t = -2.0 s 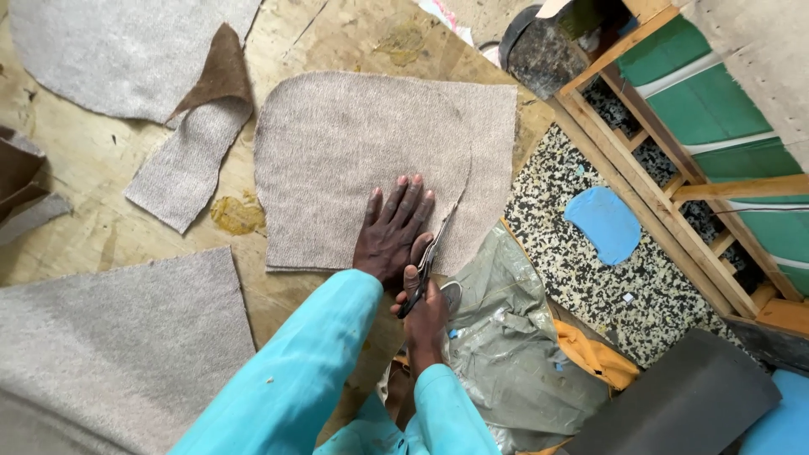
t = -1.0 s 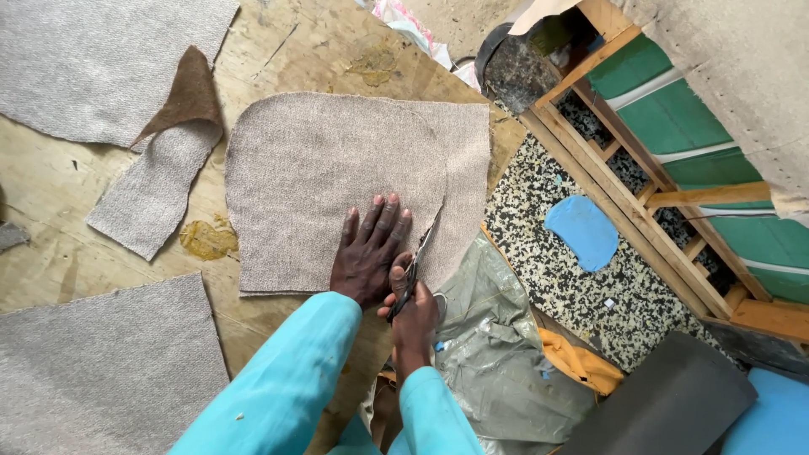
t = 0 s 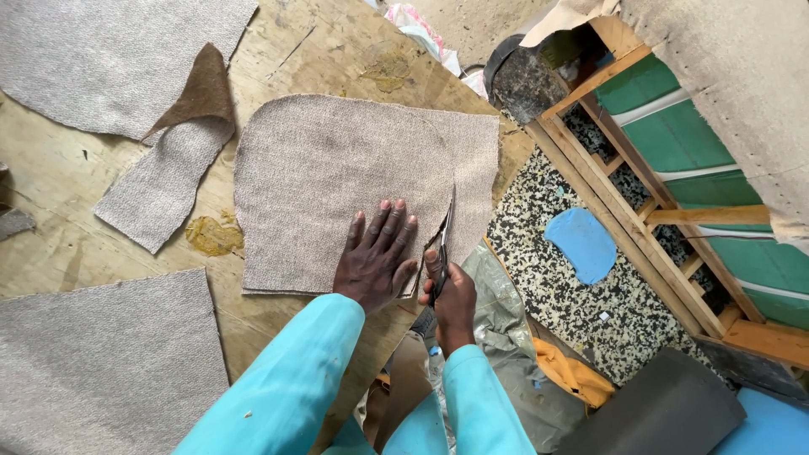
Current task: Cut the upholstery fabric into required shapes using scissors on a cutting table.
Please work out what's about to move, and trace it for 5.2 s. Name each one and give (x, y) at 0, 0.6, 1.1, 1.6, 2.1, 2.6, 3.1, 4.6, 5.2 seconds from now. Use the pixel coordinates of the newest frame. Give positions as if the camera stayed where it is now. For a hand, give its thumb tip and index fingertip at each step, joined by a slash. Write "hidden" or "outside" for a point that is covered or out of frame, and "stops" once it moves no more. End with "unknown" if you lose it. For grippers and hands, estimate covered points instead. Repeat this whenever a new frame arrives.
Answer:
black-handled scissors: (444, 243) (457, 231) (465, 223) (471, 213) (471, 200) (471, 182) (471, 172) (472, 166) (471, 152)
left hand: (418, 260)/(417, 218) (441, 196)/(439, 170) (455, 197)/(445, 159) (454, 198)/(443, 159) (455, 200)/(440, 159) (455, 203)/(440, 160) (456, 202)/(443, 160) (440, 136)/(403, 110) (442, 139)/(403, 109)
right hand: (426, 250)/(425, 278) (444, 233)/(441, 263) (444, 236)/(454, 264) (457, 232)/(472, 256) (457, 222)/(475, 243) (460, 206)/(479, 225) (467, 195)/(486, 214) (469, 190)/(492, 205) (473, 180)/(496, 186)

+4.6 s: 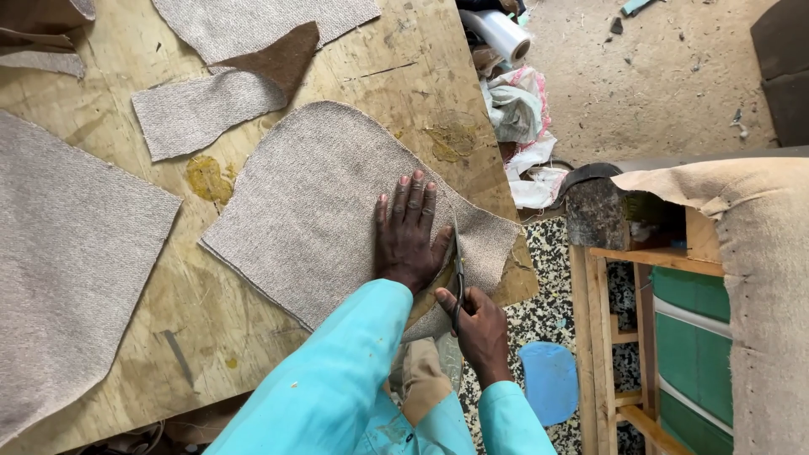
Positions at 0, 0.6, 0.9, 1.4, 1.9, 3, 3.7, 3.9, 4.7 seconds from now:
black-handled scissors: (460, 270) (470, 257) (472, 258) (472, 240) (474, 228) (471, 227) (468, 221) (466, 214) (461, 233)
right hand: (439, 291)/(454, 315) (451, 284)/(472, 301) (461, 286)/(480, 299) (463, 277)/(488, 287) (462, 259)/(500, 271) (460, 263)/(489, 269) (459, 256)/(490, 259) (456, 250)/(487, 252) (433, 254)/(454, 265)

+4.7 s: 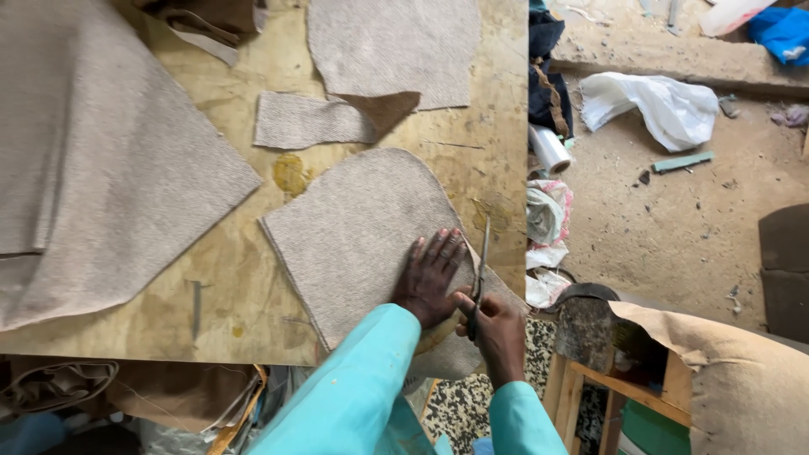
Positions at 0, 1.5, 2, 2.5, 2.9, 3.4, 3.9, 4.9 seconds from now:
black-handled scissors: (479, 281) (482, 237) (452, 231) (423, 225) (414, 249) stops
rounded beige fabric panel: (367, 243) (368, 239) (394, 203) (362, 116) (362, 137) (382, 150) outside (383, 27)
left hand: (469, 291)/(465, 245) (303, 226)/(283, 208) (390, 165)/(389, 159) (318, 157)/(318, 156) (328, 163)/(316, 167) (307, 156)/(311, 171) outside (349, 37)/(329, 62)
right hand: (449, 291)/(461, 308) (462, 273)/(479, 249) (447, 236)/(435, 237) (386, 261)/(399, 251) (386, 168)/(391, 199) (435, 124)/(448, 122) outside (372, 54)/(373, 61)

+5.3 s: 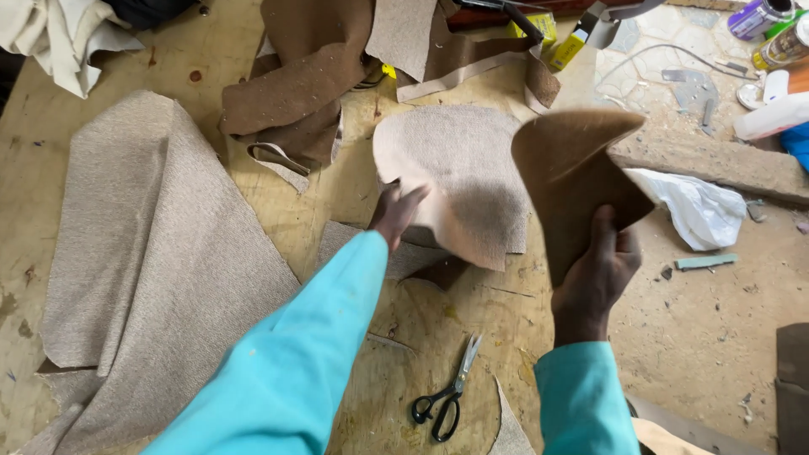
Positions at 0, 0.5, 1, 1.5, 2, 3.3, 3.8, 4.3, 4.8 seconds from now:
black-handled scissors: (454, 387) (454, 387) (454, 387) (454, 387) (454, 387) (445, 408) outside stops
rounded beige fabric panel: (579, 183) (497, 233) (576, 283) (612, 419) (523, 428) (504, 447) outside outside (323, 378)
rounded beige fabric panel: (449, 183) (443, 162) stops
large beige fabric sheet: (152, 259) (152, 259) (152, 259) (152, 259) (152, 259) (172, 281) (263, 327) (247, 313) (247, 313)
beige and brown fabric strip: (404, 259) (366, 256) (403, 314) hidden hidden hidden hidden hidden hidden
curved beige fabric offcut: (508, 432) (508, 432) (508, 432) outside hidden hidden hidden hidden hidden
thin pale marking stick: (389, 341) (389, 341) (389, 341) (389, 341) (389, 341) (380, 414) hidden hidden hidden
left hand: (433, 185)/(405, 189) (419, 261)/(412, 230) (418, 311)/(411, 304) outside/(509, 443) (426, 373)/(451, 370) (258, 369)/(251, 363) (454, 382)/(454, 351) (239, 378)/(191, 337) (263, 367)/(285, 358)
right hand: (602, 201)/(591, 209) (503, 254)/(496, 254) (620, 291)/(608, 288) (754, 451)/(738, 417) (508, 441)/(495, 428) (427, 393)/(463, 404) (445, 437)/(468, 436) (427, 452)/(434, 435) (239, 446)/(251, 413)

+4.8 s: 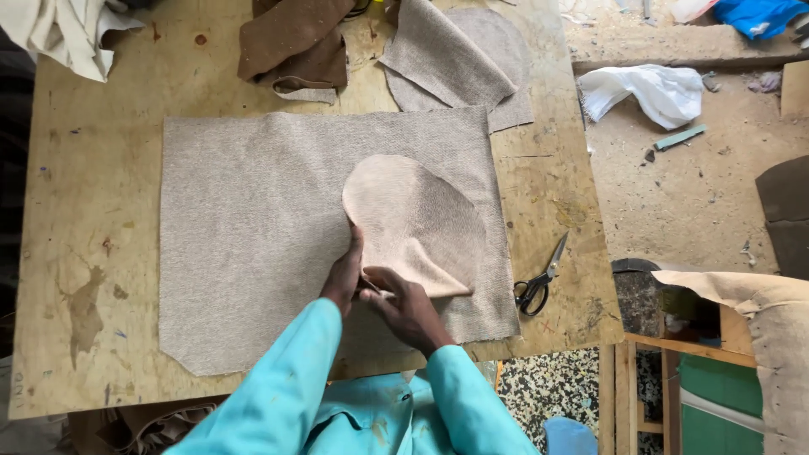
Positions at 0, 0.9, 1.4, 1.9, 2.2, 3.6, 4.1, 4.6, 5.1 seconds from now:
rounded beige fabric panel: (412, 227) (414, 225) (421, 215) (444, 178) (426, 196) (423, 197) (423, 199) (425, 199) (429, 204)
left hand: (366, 217)/(367, 241) (338, 229)/(329, 226) (375, 213)/(348, 207) (385, 146)/(362, 143) (371, 223)/(354, 218) (372, 248)/(364, 254) stops
right hand: (362, 293)/(361, 270) (491, 232)/(496, 235) (472, 259)/(486, 270) (502, 205)/(509, 205) (472, 252)/(481, 257) (480, 261)/(489, 266) (484, 261)/(491, 266) (483, 262)/(492, 267) (482, 270)/(489, 276)

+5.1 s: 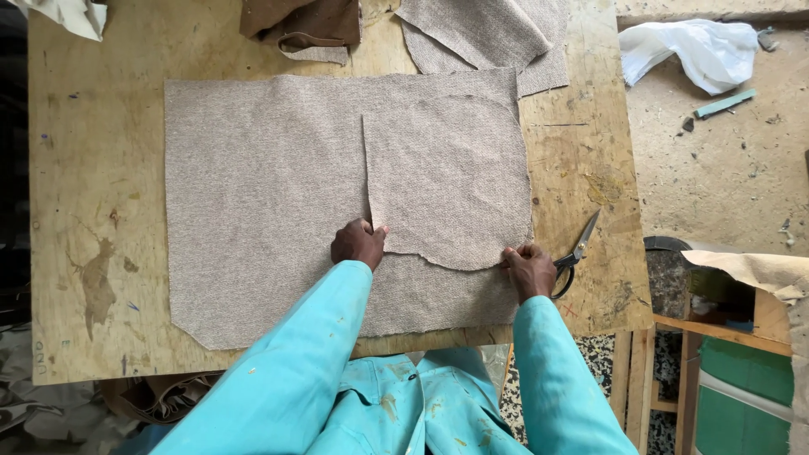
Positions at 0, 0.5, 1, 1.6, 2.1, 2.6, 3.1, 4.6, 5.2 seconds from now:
black-handled scissors: (575, 255) (575, 255) (574, 256) (476, 320) (406, 409) (387, 416) (376, 380) (370, 375) (360, 344)
large beige fabric sheet: (339, 205) (339, 205) (339, 205) (339, 205) (339, 205) (346, 219) (337, 221) (340, 225) (333, 223)
left hand: (384, 231)/(377, 238) (383, 237)/(374, 243) (379, 270)/(372, 262) (392, 331)/(381, 300) (383, 331)/(386, 305) (381, 323)/(376, 318) (378, 329)/(372, 330) (370, 323)/(366, 330) (352, 317)/(349, 314)
right hand: (502, 254)/(509, 260) (524, 256)/(536, 259) (543, 271)/(569, 274) (469, 328)/(465, 312) (404, 416)/(419, 427) (387, 419)/(396, 439) (377, 377)/(380, 399) (363, 377)/(377, 396) (355, 348)/(367, 368)

